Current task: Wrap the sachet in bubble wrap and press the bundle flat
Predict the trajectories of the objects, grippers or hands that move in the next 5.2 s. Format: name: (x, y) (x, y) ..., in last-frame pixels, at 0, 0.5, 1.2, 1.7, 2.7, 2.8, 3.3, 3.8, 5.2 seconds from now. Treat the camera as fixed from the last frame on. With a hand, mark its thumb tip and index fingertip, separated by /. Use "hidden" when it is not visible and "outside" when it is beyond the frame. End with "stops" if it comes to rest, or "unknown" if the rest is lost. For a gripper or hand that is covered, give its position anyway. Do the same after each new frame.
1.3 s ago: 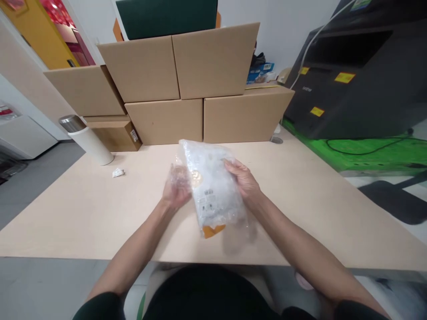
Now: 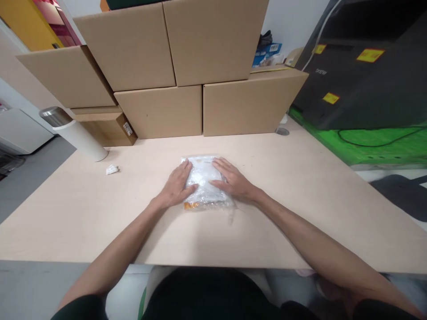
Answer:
clear bubble wrap sheet with orange tape: (206, 184) (206, 183) (205, 183) (206, 180) (215, 185) (206, 179) (216, 184) (209, 185) (206, 190)
white and yellow sachet: (204, 180) (204, 182) (205, 183) (205, 178) (209, 176) (196, 172) (187, 177) (189, 191) (189, 191)
left hand: (198, 187)/(195, 165) (198, 200)/(193, 164) (197, 202)/(194, 165) (197, 197)/(192, 163) (195, 182)/(200, 167) (175, 170)/(181, 160) (170, 187)/(154, 170) (137, 205)/(120, 196) (134, 193)/(131, 200)
right hand: (210, 182)/(209, 163) (215, 198)/(210, 163) (217, 202)/(210, 163) (214, 188)/(215, 159) (225, 176)/(227, 176) (231, 170)/(233, 171) (261, 150)/(266, 147) (267, 150)/(270, 149) (257, 150)/(255, 147)

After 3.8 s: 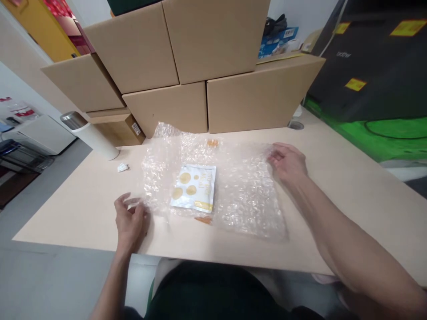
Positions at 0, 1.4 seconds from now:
left hand: (143, 200)/(129, 192) (142, 189)/(139, 195)
right hand: (275, 146)/(278, 144) (263, 146)/(261, 143)

